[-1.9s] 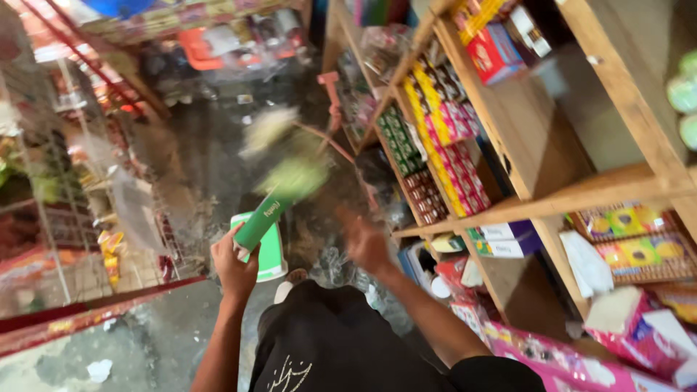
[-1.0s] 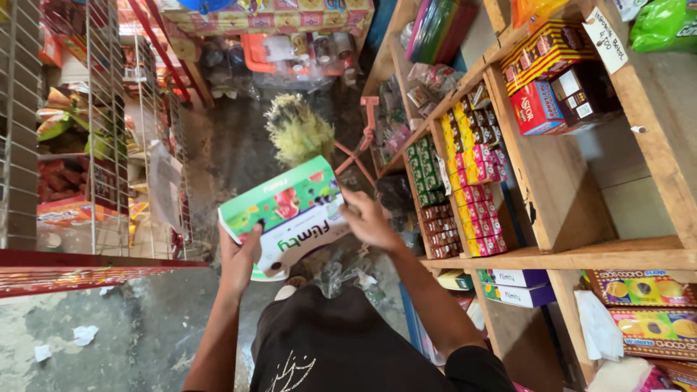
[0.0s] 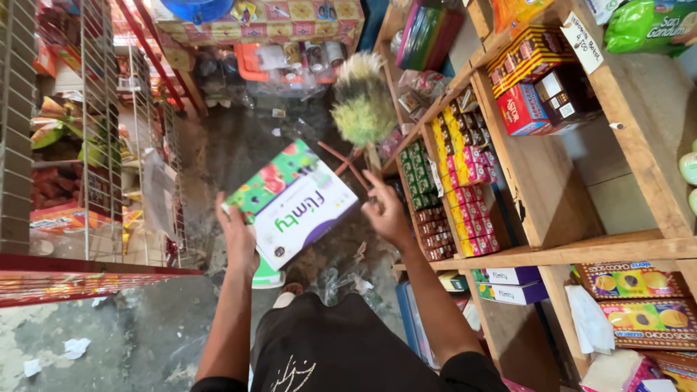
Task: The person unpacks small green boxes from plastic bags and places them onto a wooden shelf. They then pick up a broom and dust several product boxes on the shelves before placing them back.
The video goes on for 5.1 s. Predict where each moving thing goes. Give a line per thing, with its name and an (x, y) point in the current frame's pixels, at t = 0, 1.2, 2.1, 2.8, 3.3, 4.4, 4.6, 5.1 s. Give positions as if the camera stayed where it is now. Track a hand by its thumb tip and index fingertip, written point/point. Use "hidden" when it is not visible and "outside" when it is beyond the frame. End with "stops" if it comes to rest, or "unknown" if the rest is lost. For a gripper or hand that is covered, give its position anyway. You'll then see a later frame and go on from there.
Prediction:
yellow-green feather duster: (365, 118) (325, 115) (274, 175) (360, 170) (325, 157) (367, 148) (270, 217) (408, 210)
purple, white and green Flimty box: (291, 204) (283, 198) (284, 214) (279, 215) (326, 222) (301, 204) (298, 184) (367, 243)
left hand: (232, 209)/(228, 198) (270, 229)/(250, 211) (248, 199)/(238, 195) (227, 211)/(254, 206) (290, 211)/(267, 186) (293, 237)/(278, 212) (288, 236)/(280, 219) (344, 261)/(348, 238)
right hand: (369, 203)/(368, 173) (362, 198)/(363, 173) (353, 241)/(342, 225) (387, 222)/(387, 201) (376, 214)/(362, 205) (398, 205)/(394, 184) (378, 231)/(368, 210) (407, 271)/(408, 256)

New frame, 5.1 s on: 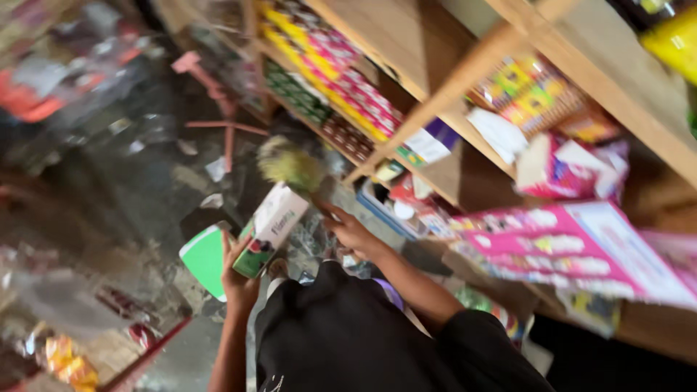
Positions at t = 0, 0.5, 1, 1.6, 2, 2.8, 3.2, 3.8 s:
yellow-green feather duster: (294, 170) (396, 245) (455, 279) (470, 300) (460, 298) (429, 284) (280, 236) (244, 183)
purple, white and green Flimty box: (271, 230) (428, 274) (476, 231) (455, 194) stops
cream and dark green Evercose box: (389, 171) (389, 171) (389, 171) hidden hidden (376, 199) (257, 248) (197, 275)
left hand: (265, 258)/(252, 238) (380, 317)/(406, 278) (457, 250)/(461, 225) (463, 197)/(430, 185) (423, 213)/(393, 203) (379, 210)/(367, 202) (277, 262)/(260, 249) (210, 322)/(205, 308)
right hand: (330, 222)/(325, 208) (446, 299)/(427, 299) (454, 309)/(442, 310) (464, 330)/(455, 327) (451, 329)/(444, 327) (422, 318)/(424, 307) (346, 255)/(335, 242) (293, 220)/(284, 208)

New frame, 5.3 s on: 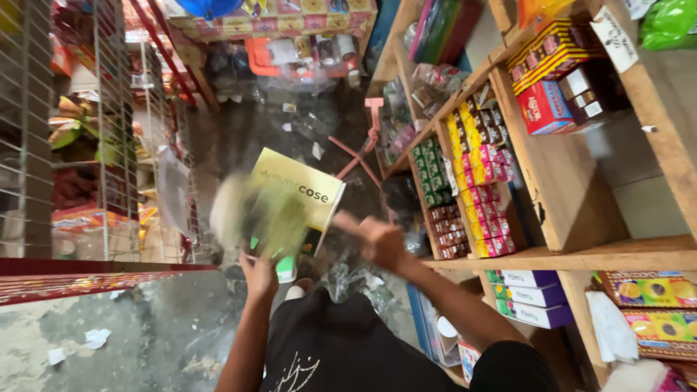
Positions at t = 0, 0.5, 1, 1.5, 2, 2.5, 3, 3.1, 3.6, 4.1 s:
yellow-green feather duster: (270, 218) (343, 147) (346, 151) (359, 114) (410, 119) (286, 194) (355, 156) (358, 137) (339, 152) (356, 158)
cream and dark green Evercose box: (294, 201) (277, 207) (280, 217) (302, 209) (299, 203) (284, 231) (280, 239) (276, 236) (277, 222) (279, 225)
left hand: (276, 241)/(258, 224) (266, 247)/(249, 229) (252, 239)/(253, 217) (272, 231)/(251, 209) (289, 239)/(253, 215) (252, 236)/(264, 227) (260, 263)/(260, 251) (270, 266)/(258, 247) (259, 258)/(243, 238) (265, 255)/(276, 256)
right hand: (364, 233)/(349, 219) (389, 203)/(388, 196) (389, 203)/(384, 184) (345, 236)/(350, 200) (349, 226)/(357, 199) (374, 240)/(364, 220) (404, 202)/(401, 190) (406, 193)/(404, 177) (393, 208)/(385, 191) (379, 217)/(369, 212)

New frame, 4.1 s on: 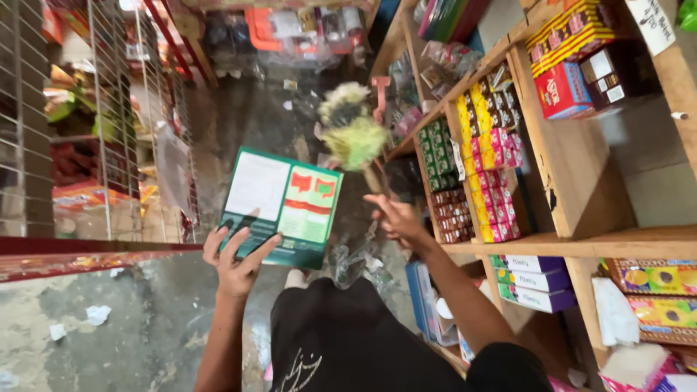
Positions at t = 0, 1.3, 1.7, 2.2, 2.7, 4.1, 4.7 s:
yellow-green feather duster: (357, 139) (369, 148) (402, 158) (386, 164) (401, 194) (385, 186) (369, 211)
cream and dark green Evercose box: (279, 209) (292, 186) (350, 183) (424, 218) (454, 300) (600, 326) (607, 326)
left hand: (265, 239)/(277, 240) (271, 219)/(293, 213) (327, 212)/(312, 186) (377, 233)/(375, 226) (413, 255)/(416, 261) (394, 230)/(402, 235) (369, 252)/(371, 259)
right hand: (382, 200)/(371, 195) (401, 220)/(397, 207) (414, 226)/(405, 228) (430, 247)/(407, 249) (448, 325)/(439, 307) (548, 316)/(587, 325) (511, 309)/(524, 315)

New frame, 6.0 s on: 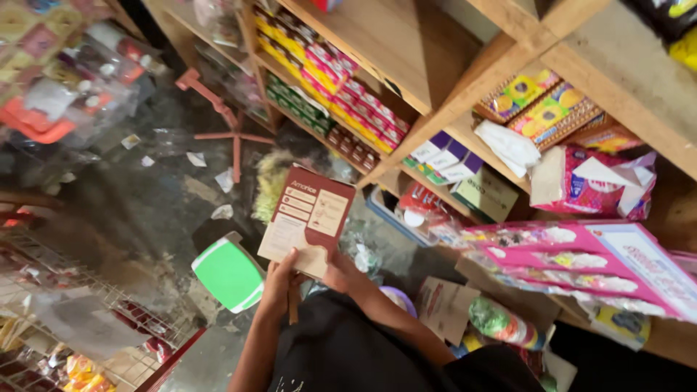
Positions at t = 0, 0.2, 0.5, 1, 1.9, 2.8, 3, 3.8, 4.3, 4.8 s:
yellow-green feather duster: (272, 187) (249, 193) (300, 149) (210, 206) (130, 198) (154, 190) (166, 146) (217, 204) (206, 184) (195, 153)
maroon and cream box: (307, 221) (288, 231) (208, 243) (137, 274) (180, 273) (123, 271) (147, 238) (119, 252) (149, 263) (184, 244)
left hand: (293, 251)/(303, 250) (273, 263)/(283, 254) (217, 281)/(217, 267) (169, 294)/(159, 284) (180, 287)/(193, 263) (174, 271)/(74, 284) (214, 267)/(105, 276) (178, 276)/(139, 270) (171, 302)/(118, 295) (187, 291)/(157, 288)
right hand: (316, 255)/(302, 237) (290, 250)/(275, 243) (302, 206)/(300, 207) (261, 245)/(259, 242) (202, 246)/(199, 230) (210, 265)/(201, 243) (188, 242)/(185, 206) (250, 232)/(252, 234) (248, 224)/(250, 235) (236, 214)/(213, 214)

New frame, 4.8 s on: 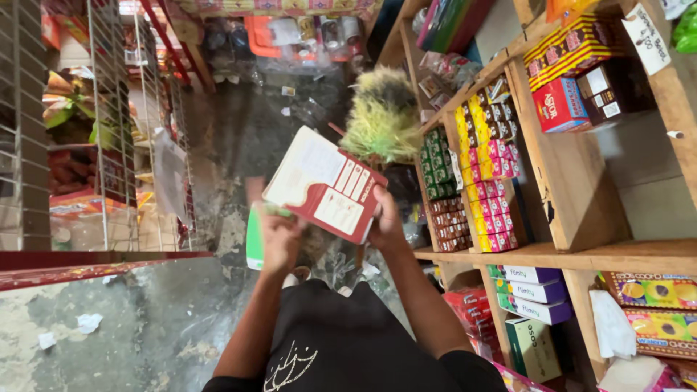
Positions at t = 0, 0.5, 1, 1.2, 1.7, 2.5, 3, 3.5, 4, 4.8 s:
yellow-green feather duster: (381, 127) (313, 200) (371, 167) (380, 155) (415, 190) (381, 214) (378, 215) (382, 222) (382, 221) (352, 214)
maroon and cream box: (325, 185) (287, 179) (335, 199) (353, 204) (435, 243) (541, 377) outside outside (557, 386) hidden
left hand: (302, 220)/(285, 203) (310, 219)/(276, 195) (309, 206)/(327, 193) (329, 208)/(351, 199) (417, 250)/(429, 242) (379, 248)/(381, 247) (376, 242)/(382, 245) (376, 244)/(383, 250) (376, 243)/(383, 250) (347, 239)/(358, 241)
right hand: (377, 189)/(356, 177) (366, 227)/(365, 213) (380, 212)/(376, 208) (384, 223)/(386, 213) (460, 298)/(452, 275) (516, 364)/(522, 390) (541, 390)/outside (549, 390)/outside outside/(572, 387) (557, 312)/(567, 317)

